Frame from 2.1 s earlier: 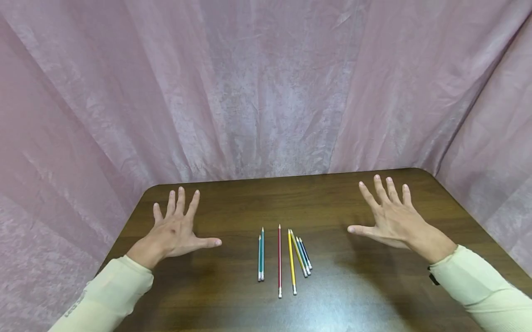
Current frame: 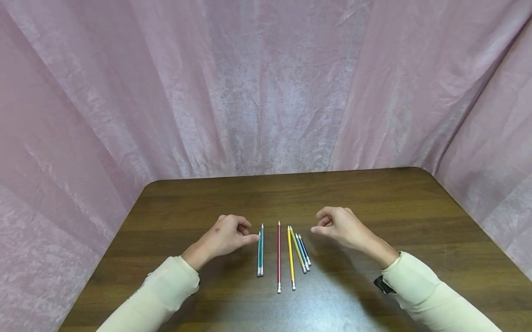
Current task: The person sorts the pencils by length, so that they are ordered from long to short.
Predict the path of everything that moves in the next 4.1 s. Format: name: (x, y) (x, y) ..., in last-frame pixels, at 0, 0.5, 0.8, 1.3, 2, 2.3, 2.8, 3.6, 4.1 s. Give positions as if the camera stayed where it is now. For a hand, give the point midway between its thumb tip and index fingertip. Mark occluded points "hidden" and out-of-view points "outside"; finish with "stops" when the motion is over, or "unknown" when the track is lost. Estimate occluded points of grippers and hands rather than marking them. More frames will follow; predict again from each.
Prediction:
red pencil: (279, 257) (279, 257) (279, 257) (279, 257) (276, 257) (274, 258) (270, 249) (247, 218) (242, 209)
bright yellow pencil: (291, 258) (291, 258) (291, 258) (291, 258) (291, 259) (291, 259) (295, 246) (290, 226) (289, 212)
left hand: (253, 232) (266, 238) (270, 242) (276, 246) (274, 249) (274, 251) (270, 242) (247, 210) (242, 202)
right hand: (311, 224) (301, 231) (297, 235) (290, 242) (288, 249) (288, 251) (290, 238) (286, 219) (283, 206)

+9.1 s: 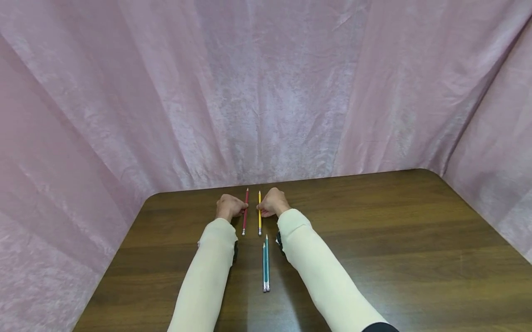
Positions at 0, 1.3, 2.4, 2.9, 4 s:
left hand: (245, 205) (245, 205) (244, 204) (241, 202) (257, 231)
right hand: (257, 208) (253, 208) (256, 205) (264, 193) (293, 216)

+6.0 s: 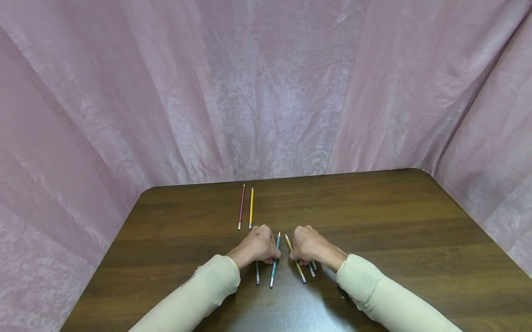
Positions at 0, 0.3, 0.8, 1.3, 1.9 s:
teal blue pencil: (275, 260) (274, 259) (270, 249) (265, 237) (267, 226)
pale yellow pencil: (295, 258) (293, 258) (296, 246) (297, 237) (298, 229)
left hand: (273, 253) (273, 253) (269, 245) (263, 233) (266, 222)
right hand: (293, 256) (291, 257) (292, 244) (295, 235) (296, 227)

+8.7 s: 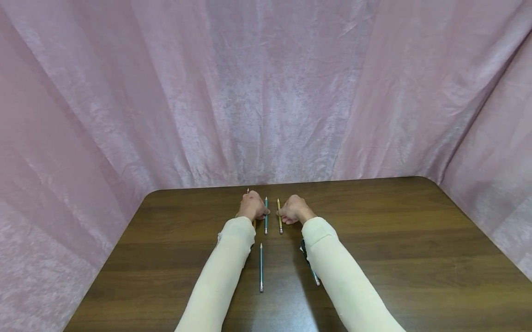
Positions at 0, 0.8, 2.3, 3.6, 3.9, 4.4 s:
left hand: (265, 211) (265, 211) (264, 208) (260, 223) (257, 233) (254, 251)
right hand: (277, 215) (276, 214) (280, 214) (290, 216) (294, 222) (302, 232)

